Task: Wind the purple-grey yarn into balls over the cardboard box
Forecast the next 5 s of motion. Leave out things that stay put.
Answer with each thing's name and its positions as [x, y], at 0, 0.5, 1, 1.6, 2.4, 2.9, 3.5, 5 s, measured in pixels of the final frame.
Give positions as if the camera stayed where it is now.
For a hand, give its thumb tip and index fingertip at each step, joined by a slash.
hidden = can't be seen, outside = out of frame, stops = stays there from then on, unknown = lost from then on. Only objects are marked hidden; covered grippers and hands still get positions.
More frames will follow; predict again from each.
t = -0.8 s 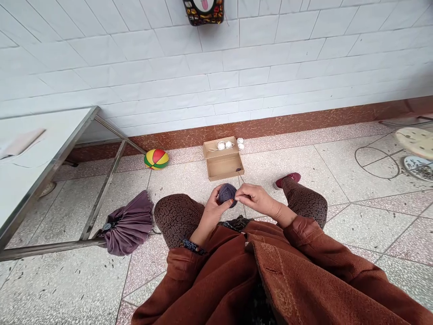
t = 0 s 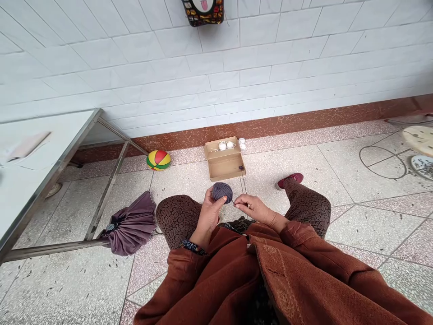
purple-grey yarn ball: [222, 192] [238, 207] [233, 202] [219, 194] [229, 199] [221, 195] [240, 208] [235, 205]
left hand: [226, 197]/[219, 187] [241, 212]/[241, 194] [228, 207]/[238, 190] [221, 197]/[217, 188] [225, 204]/[231, 189] [226, 198]/[219, 187] [236, 212]/[240, 192] [232, 212]/[235, 190]
right hand: [236, 205]/[235, 207] [238, 194]/[238, 195] [239, 194]/[238, 198] [235, 209]/[234, 211] [242, 192]/[238, 195] [235, 212]/[234, 213] [242, 190]/[242, 193] [241, 192]/[241, 195]

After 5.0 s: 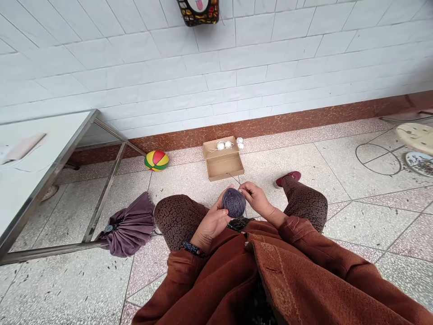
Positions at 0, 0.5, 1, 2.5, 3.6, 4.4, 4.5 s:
purple-grey yarn ball: [233, 202] [221, 194] [237, 205] [238, 205] [227, 194] [231, 201] [228, 198]
left hand: [230, 209]/[233, 188] [225, 197]/[219, 188] [240, 211]/[238, 194] [236, 211]/[237, 193] [225, 197]/[226, 187] [225, 203]/[228, 188] [224, 201]/[225, 188]
right hand: [239, 190]/[239, 193] [233, 208]/[233, 210] [238, 193]/[238, 195] [236, 188]/[238, 191] [238, 200]/[237, 202] [235, 190]/[233, 194] [236, 194]/[234, 197]

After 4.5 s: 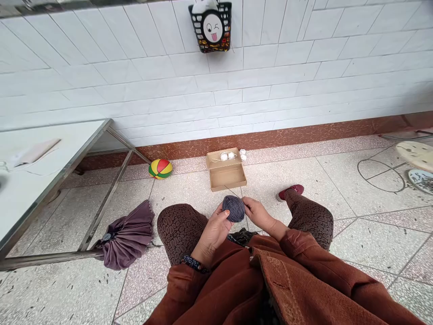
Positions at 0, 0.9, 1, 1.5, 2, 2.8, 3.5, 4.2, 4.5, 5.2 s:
purple-grey yarn ball: [233, 209] [241, 214] [241, 213] [226, 196] [245, 216] [230, 204] [244, 218] [230, 208] [236, 216] [236, 219]
left hand: [230, 211]/[231, 198] [235, 217]/[238, 196] [234, 215]/[240, 195] [227, 201]/[224, 190] [242, 222]/[242, 198] [237, 210]/[229, 196] [248, 220]/[248, 207] [232, 208]/[229, 200] [236, 214]/[237, 208] [238, 217]/[236, 205]
right hand: [241, 205]/[238, 208] [237, 194]/[241, 198] [239, 196]/[241, 201] [238, 215]/[238, 218] [242, 194]/[242, 198] [238, 218]/[239, 221] [243, 199]/[244, 202] [241, 214]/[239, 215] [245, 208]/[243, 210] [246, 217]/[245, 218]

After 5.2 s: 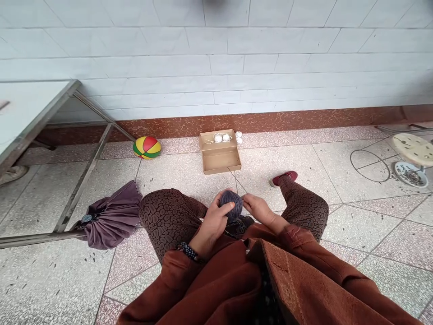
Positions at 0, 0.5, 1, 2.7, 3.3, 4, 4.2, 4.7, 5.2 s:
purple-grey yarn ball: [231, 205] [216, 196] [235, 219] [233, 199] [228, 186] [224, 164] [224, 159] [222, 164] [220, 164]
left hand: [234, 203]/[231, 190] [217, 192]/[213, 184] [240, 222]/[237, 195] [233, 208]/[232, 181] [233, 193]/[229, 178] [229, 168]/[226, 159] [229, 164]/[226, 151] [221, 170]/[226, 152] [224, 171]/[224, 158]
right hand: [241, 203]/[239, 204] [247, 204]/[244, 213] [244, 177]/[242, 182] [234, 185]/[234, 190] [238, 194]/[236, 196] [231, 186]/[231, 190] [230, 176]/[229, 178] [229, 155]/[228, 159] [222, 175]/[222, 176]

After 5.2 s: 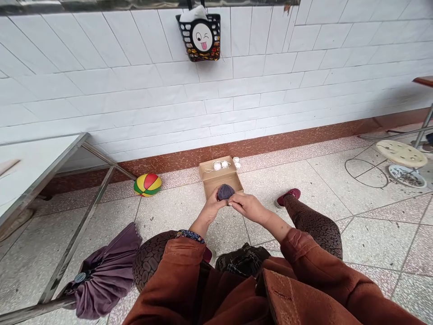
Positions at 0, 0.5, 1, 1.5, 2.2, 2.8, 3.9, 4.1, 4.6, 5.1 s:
purple-grey yarn ball: [226, 194] [229, 197] [225, 193] [224, 196] [213, 193] [236, 211] [236, 217] [229, 211] [222, 202] [234, 212]
left hand: [230, 201]/[228, 187] [230, 204]/[233, 190] [229, 197]/[225, 183] [223, 205]/[227, 185] [219, 195]/[214, 186] [234, 223]/[235, 193] [231, 225]/[239, 201] [225, 218]/[235, 198] [223, 205]/[223, 194] [238, 223]/[236, 202]
right hand: [229, 205]/[229, 206] [236, 195]/[235, 197] [231, 207]/[231, 209] [233, 187]/[233, 191] [234, 217]/[233, 224] [238, 185]/[238, 189] [236, 198]/[238, 202] [237, 208]/[237, 212] [236, 213]/[236, 216] [235, 207]/[235, 211]

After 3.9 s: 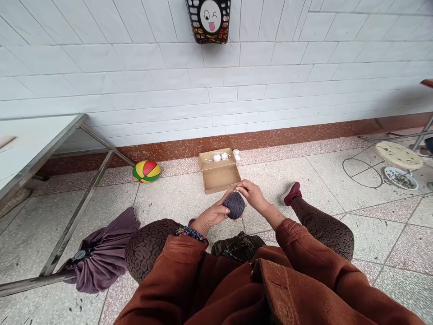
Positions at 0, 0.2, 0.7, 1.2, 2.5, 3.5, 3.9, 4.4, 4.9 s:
purple-grey yarn ball: [234, 205] [228, 200] [222, 190] [232, 201] [223, 193] [228, 195] [225, 195] [239, 211] [213, 191]
left hand: [229, 213]/[238, 190] [224, 205]/[235, 187] [222, 193]/[222, 183] [236, 211]/[235, 192] [226, 196]/[223, 183] [229, 201]/[227, 186] [231, 199]/[223, 187] [239, 214]/[242, 197] [209, 187]/[212, 186]
right hand: [236, 187]/[237, 191] [235, 197]/[235, 202] [234, 202]/[234, 205] [234, 195]/[233, 200] [235, 201]/[236, 205] [238, 199]/[238, 203] [233, 204]/[232, 206] [240, 190]/[239, 192] [248, 201]/[249, 204]

